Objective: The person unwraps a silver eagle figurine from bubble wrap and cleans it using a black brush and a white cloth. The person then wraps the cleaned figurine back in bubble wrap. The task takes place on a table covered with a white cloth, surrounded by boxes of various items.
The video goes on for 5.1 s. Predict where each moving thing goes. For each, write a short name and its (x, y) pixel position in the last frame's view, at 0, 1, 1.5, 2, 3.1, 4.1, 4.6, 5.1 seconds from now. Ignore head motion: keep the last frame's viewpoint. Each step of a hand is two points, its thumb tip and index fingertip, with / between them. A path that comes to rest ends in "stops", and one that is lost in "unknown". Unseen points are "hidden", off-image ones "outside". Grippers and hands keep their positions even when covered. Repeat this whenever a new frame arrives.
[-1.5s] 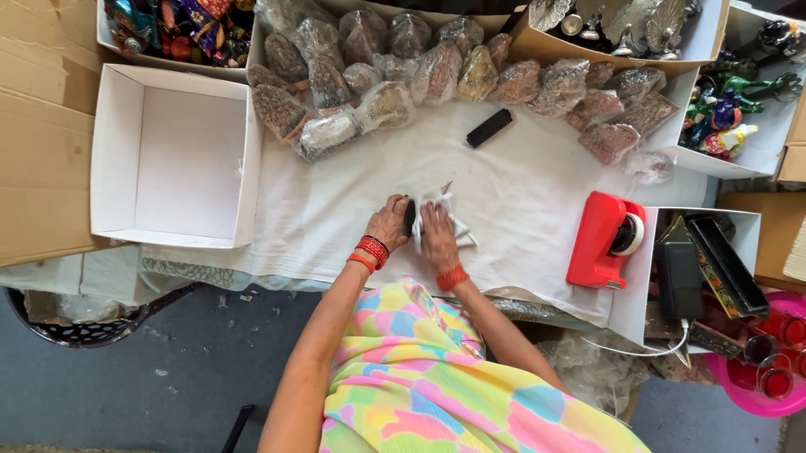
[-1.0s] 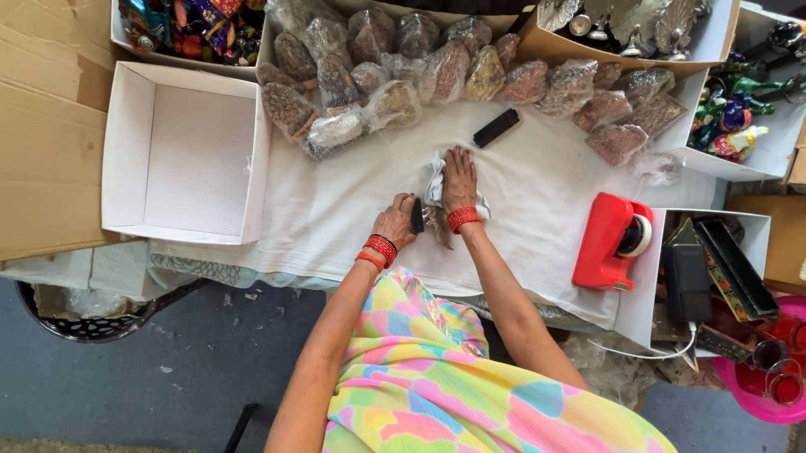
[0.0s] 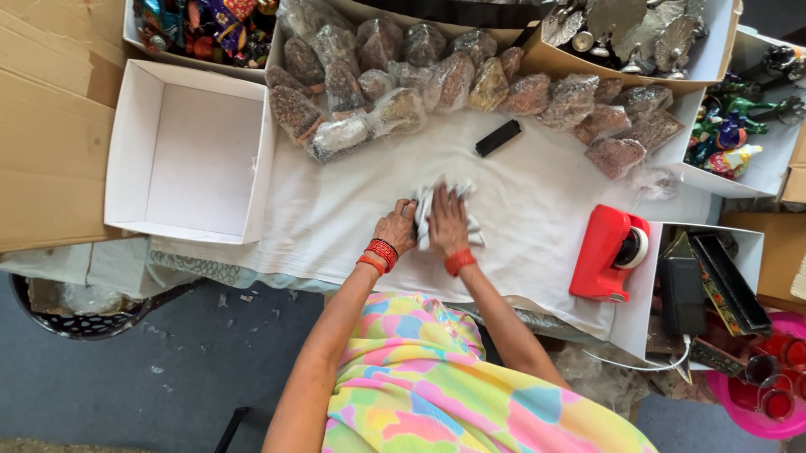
silver eagle figurine on black base: (421, 220) (420, 216) (420, 218) (424, 217) (420, 226) (426, 227) (387, 205) (410, 209)
white cleaning cloth: (448, 215) (447, 229) (452, 190) (451, 232) (447, 193) (449, 168) (468, 177) (468, 177)
left hand: (411, 240)/(413, 204) (409, 235)/(411, 200) (412, 238)/(411, 198) (410, 238)/(413, 201) (414, 238)/(412, 200) (412, 241)/(410, 205) (373, 240)/(397, 220) (369, 239)/(436, 238)
right hand: (429, 216)/(439, 189) (428, 239)/(434, 207) (435, 181)/(447, 153) (428, 242)/(436, 210) (436, 185)/(448, 157) (452, 181)/(463, 155) (511, 212)/(515, 191) (469, 203)/(495, 180)

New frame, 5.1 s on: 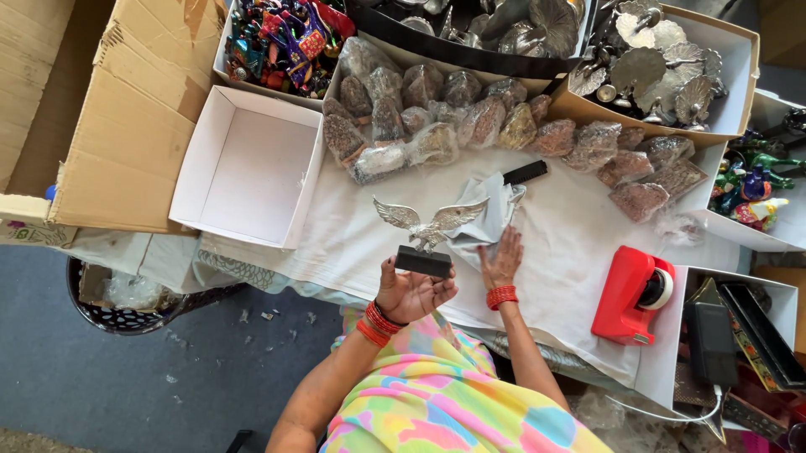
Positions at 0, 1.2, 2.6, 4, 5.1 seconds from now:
silver eagle figurine on black base: (427, 235) (458, 246) (438, 245) stops
white cleaning cloth: (489, 211) (598, 256) (562, 256) stops
left hand: (388, 255)/(449, 261) (452, 266)/(438, 234) (378, 254)/(382, 254) (340, 238)/(335, 242) (332, 241)/(325, 245)
right hand: (484, 243)/(510, 224) (528, 272)/(560, 255) (469, 305)/(492, 292) (541, 436)/(550, 437) outside

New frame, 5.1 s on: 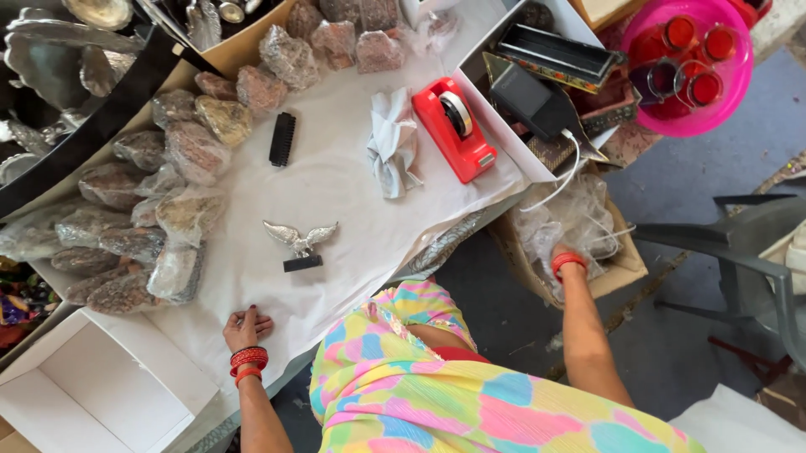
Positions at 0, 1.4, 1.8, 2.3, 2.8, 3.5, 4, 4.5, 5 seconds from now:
clear bubble wrap piece: (560, 233) (556, 212) (462, 199) (413, 196) (349, 215) (342, 208) (357, 193) (331, 180) (323, 185)
clear bubble wrap piece: hidden hidden hidden hidden (565, 170) (592, 166) (639, 178) (563, 198) (352, 183)
left hand: (252, 304)/(252, 311) (281, 270)/(278, 272) (406, 236)/(402, 211) (384, 205)/(382, 200) (362, 245)/(358, 238) (363, 247)/(349, 238) (367, 236)/(325, 217) (377, 222)/(329, 195) (341, 203)/(350, 194)
right hand: (557, 255)/(560, 248) (617, 187)/(592, 182) (513, 170)/(495, 178) (477, 179)/(465, 165) (559, 169)/(569, 159) (628, 174)/(622, 171) (701, 197)/(700, 194) (621, 137)/(617, 149) (369, 181)/(372, 139)

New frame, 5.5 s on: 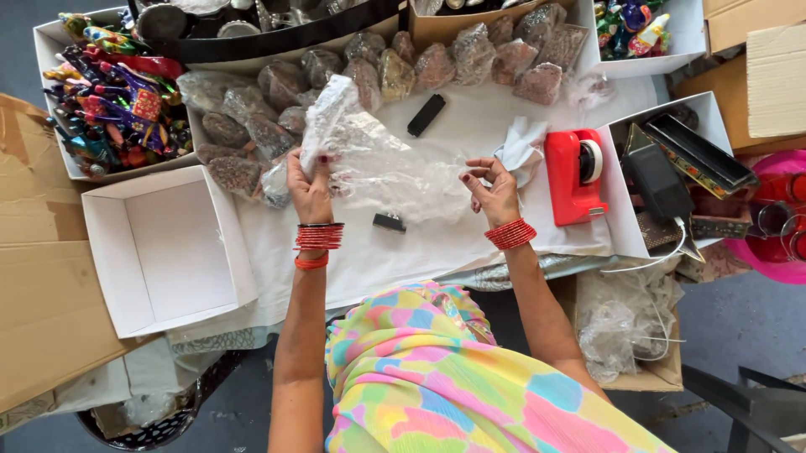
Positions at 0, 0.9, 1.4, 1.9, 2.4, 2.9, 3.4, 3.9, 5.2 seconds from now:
clear bubble wrap piece: (438, 189) (517, 139) (460, 154) (447, 156) stops
clear bubble wrap piece: (350, 141) (379, 208) (381, 210) (385, 209) (414, 208) (426, 214) (435, 209) (406, 201) (384, 187)
left hand: (320, 157)/(318, 151) (362, 226)/(322, 208) (369, 225)/(342, 213) (370, 214)/(383, 205) (398, 210)/(406, 216) (394, 208)/(382, 210) (398, 215)/(398, 217) (396, 203)/(396, 207) (402, 206)/(396, 198)
right hand: (464, 175)/(469, 163) (508, 173)/(503, 147) (454, 190)/(471, 163) (447, 192)/(455, 186) (429, 200)/(427, 197) (465, 180)/(464, 187) (470, 182)/(471, 176) (411, 247)/(425, 219) (435, 203)/(430, 200)

